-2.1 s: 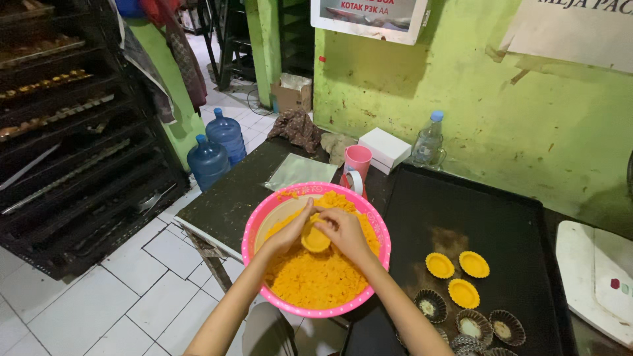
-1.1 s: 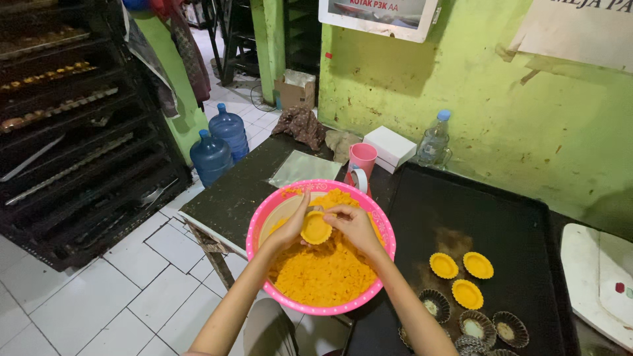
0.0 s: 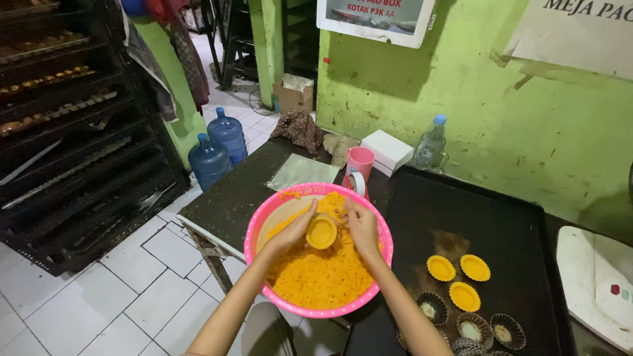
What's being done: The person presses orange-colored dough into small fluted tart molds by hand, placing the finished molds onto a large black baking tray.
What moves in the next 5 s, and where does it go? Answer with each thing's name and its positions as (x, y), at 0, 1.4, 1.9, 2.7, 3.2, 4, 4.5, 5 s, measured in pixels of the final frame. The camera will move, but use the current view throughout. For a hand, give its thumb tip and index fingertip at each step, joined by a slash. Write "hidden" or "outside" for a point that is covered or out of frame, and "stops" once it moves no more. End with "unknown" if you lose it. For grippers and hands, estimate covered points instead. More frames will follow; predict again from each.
fluted tart mold lined with orange dough: (320, 231) (317, 222) (315, 220) (319, 226) (321, 234) (325, 223) (421, 229) (521, 306)
left hand: (323, 192)/(324, 203) (313, 200)/(316, 205) (309, 199)/(320, 201) (315, 202)/(325, 212) (322, 205)/(335, 210) (309, 196)/(321, 206) (310, 199)/(319, 194) (326, 216)/(332, 206)
right hand: (342, 205)/(336, 212) (334, 216)/(330, 209) (318, 225)/(328, 214) (334, 209)/(328, 213) (323, 216)/(325, 217) (313, 241)/(322, 197) (405, 239)/(416, 206) (506, 312)/(526, 285)

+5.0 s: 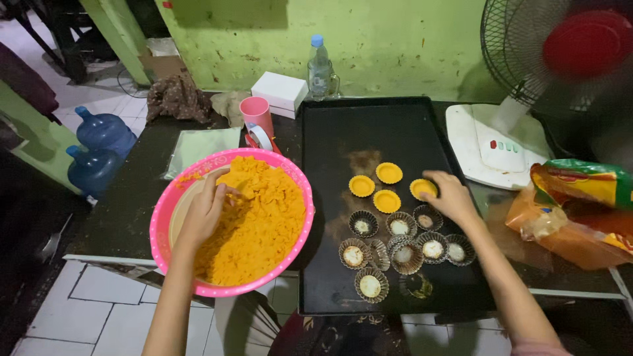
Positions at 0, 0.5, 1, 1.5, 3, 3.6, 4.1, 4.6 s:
fluted metal tart mold: (427, 218) (428, 218) (235, 199) (210, 181) (204, 194) (212, 186) (217, 191) (218, 190)
left hand: (223, 184)/(230, 171) (228, 185)/(234, 175) (212, 175)/(245, 183) (192, 169)/(202, 170) (183, 163)/(207, 171) (217, 171)/(220, 159) (229, 183)/(228, 167) (229, 185)/(229, 168)
right hand: (416, 198)/(425, 170) (434, 216)/(428, 183) (255, 179)/(251, 165) (263, 300)/(253, 260) (215, 195)/(202, 183) (214, 182)/(205, 178) (234, 170)/(224, 160) (221, 185)/(219, 179)

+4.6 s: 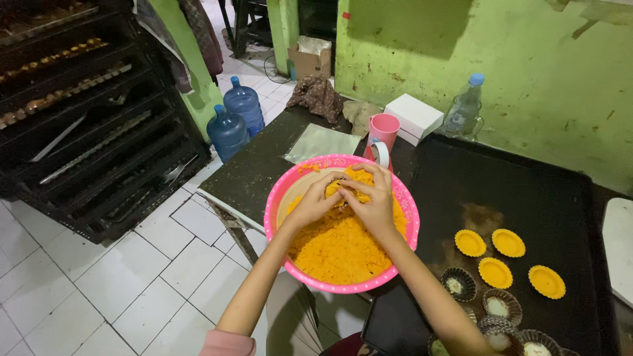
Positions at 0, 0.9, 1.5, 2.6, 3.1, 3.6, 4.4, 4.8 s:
fluted metal tart mold: (338, 191) (338, 189) (330, 183) (317, 175) (339, 186) stops
left hand: (347, 190)/(352, 175) (343, 193)/(352, 175) (339, 183)/(343, 169) (313, 164)/(314, 161) (327, 173)/(342, 174) (332, 184)/(337, 177) (341, 183)/(331, 173) (343, 189)/(337, 172)
right hand: (341, 188)/(342, 182) (343, 190)/(338, 184) (355, 179)/(357, 176) (363, 175)/(363, 174) (330, 195)/(337, 178) (333, 189)/(338, 174) (344, 179)/(351, 185) (342, 181)/(348, 181)

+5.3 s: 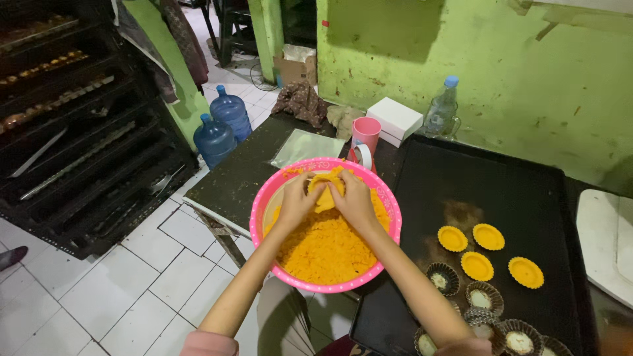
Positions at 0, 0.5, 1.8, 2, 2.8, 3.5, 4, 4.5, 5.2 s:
fluted metal tart mold: (325, 190) (326, 191) (324, 196) (327, 192) (332, 192) (331, 201) stops
left hand: (325, 186)/(319, 176) (326, 188)/(319, 181) (325, 190)/(321, 178) (324, 193)/(327, 174) (326, 195)/(325, 161) (326, 203)/(323, 159) (326, 201)/(322, 158) (326, 201)/(324, 157) (325, 200)/(327, 162)
right hand: (329, 184)/(336, 182) (329, 185)/(333, 179) (323, 188)/(330, 180) (331, 186)/(337, 183) (333, 186)/(340, 182) (328, 198)/(333, 188) stops

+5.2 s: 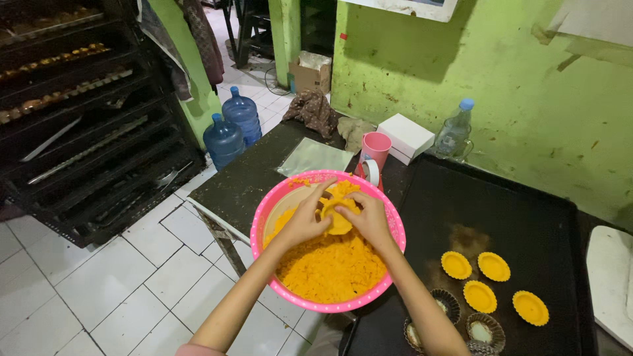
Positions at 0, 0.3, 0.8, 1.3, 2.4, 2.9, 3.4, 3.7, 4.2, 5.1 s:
fluted metal tart mold: (337, 217) (338, 220) (339, 220) (339, 221) (325, 238) (332, 229) (328, 215) (325, 212) (328, 221) (330, 220)
left hand: (330, 215)/(335, 177) (328, 214)/(326, 170) (328, 215)/(333, 174) (330, 220)/(338, 178) (326, 226)/(328, 229) (336, 228)/(342, 217) (323, 193)/(335, 195) (319, 191)/(332, 190) (325, 196)/(329, 205) (327, 198)/(337, 210)
right hand: (336, 210)/(341, 200) (333, 215)/(338, 199) (333, 213)/(338, 204) (336, 213)/(341, 207) (332, 229)/(328, 200) (349, 196)/(343, 206) (321, 228)/(329, 199) (335, 210)/(335, 201) (352, 197)/(343, 204) (342, 205)/(341, 215)

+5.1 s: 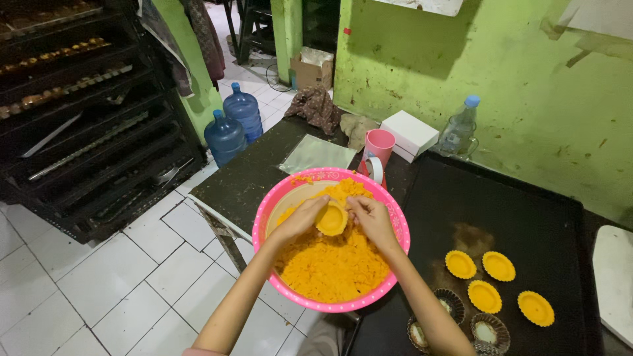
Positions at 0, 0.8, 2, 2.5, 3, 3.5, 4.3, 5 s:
fluted metal tart mold: (331, 219) (327, 219) (325, 207) (333, 215) (331, 227) (330, 230) (325, 236) (329, 232)
left hand: (329, 197)/(338, 208) (327, 196)/(332, 209) (333, 202)/(334, 190) (333, 192)/(341, 192) (335, 192)/(345, 201) (337, 194)/(346, 199) (335, 192)/(342, 207) (320, 191)/(341, 215)
right hand: (344, 203)/(343, 214) (339, 209)/(338, 209) (349, 206)/(344, 203) (334, 214)/(345, 202) (330, 214)/(333, 207) (330, 216)/(333, 213) (331, 225)/(331, 217) (353, 205)/(347, 201)

